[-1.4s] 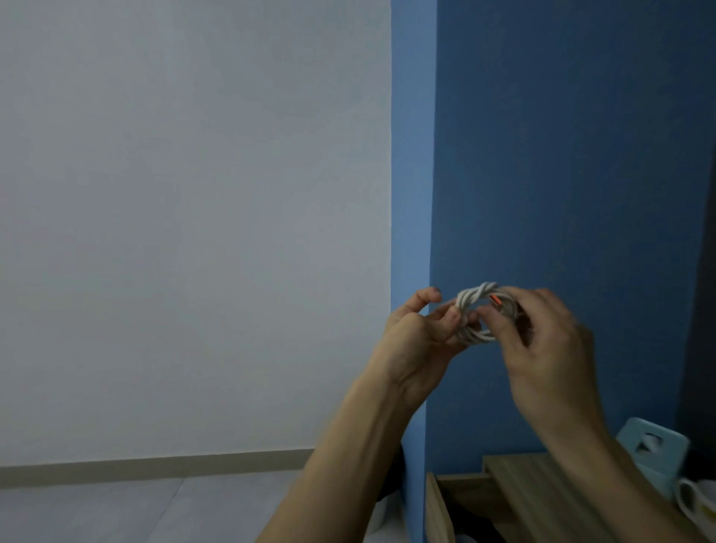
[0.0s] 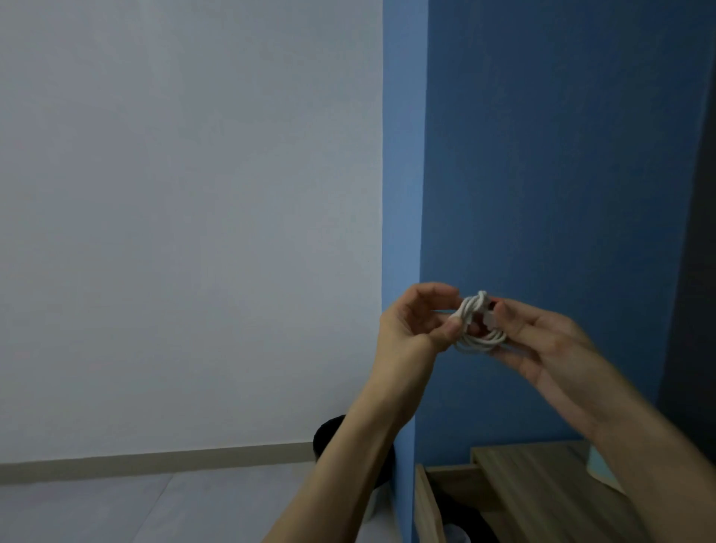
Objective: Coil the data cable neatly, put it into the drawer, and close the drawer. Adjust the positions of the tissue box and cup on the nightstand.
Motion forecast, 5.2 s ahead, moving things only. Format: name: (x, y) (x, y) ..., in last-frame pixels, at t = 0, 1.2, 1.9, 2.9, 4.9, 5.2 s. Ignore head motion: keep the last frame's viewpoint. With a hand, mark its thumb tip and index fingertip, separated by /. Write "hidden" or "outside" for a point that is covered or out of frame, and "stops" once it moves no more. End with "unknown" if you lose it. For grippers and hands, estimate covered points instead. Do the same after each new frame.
coiled white data cable: (479, 322) (470, 468) outside outside hidden hidden
wooden drawer: (459, 506) (459, 506) (479, 531) (499, 532) hidden hidden
left hand: (464, 322)/(463, 301) (455, 450)/(475, 443) outside/(446, 535) (458, 537)/outside (530, 459)/(519, 437) (594, 459)/(590, 425)
right hand: (500, 313)/(464, 307) (483, 478)/(479, 465) outside outside (652, 541)/(692, 528) (671, 510)/outside

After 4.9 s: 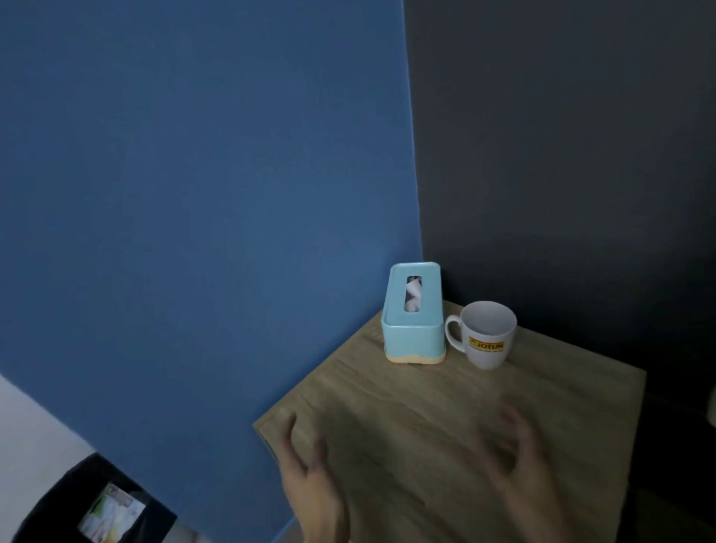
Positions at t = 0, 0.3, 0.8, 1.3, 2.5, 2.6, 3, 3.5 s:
light blue tissue box: (413, 312) (413, 312) (418, 311) (432, 296) (433, 293) stops
white mug with yellow logo: (487, 335) (488, 335) (499, 318) (512, 316) (516, 315) stops
left hand: (316, 431)/(293, 404) (388, 365)/(373, 322) (414, 338)/(405, 309) (435, 327)/(429, 293) (461, 307)/(454, 283) stops
right hand: (468, 440)/(495, 394) (464, 366)/(509, 331) (474, 336)/(520, 313) (488, 336)/(538, 316) (496, 340)/(543, 317) stops

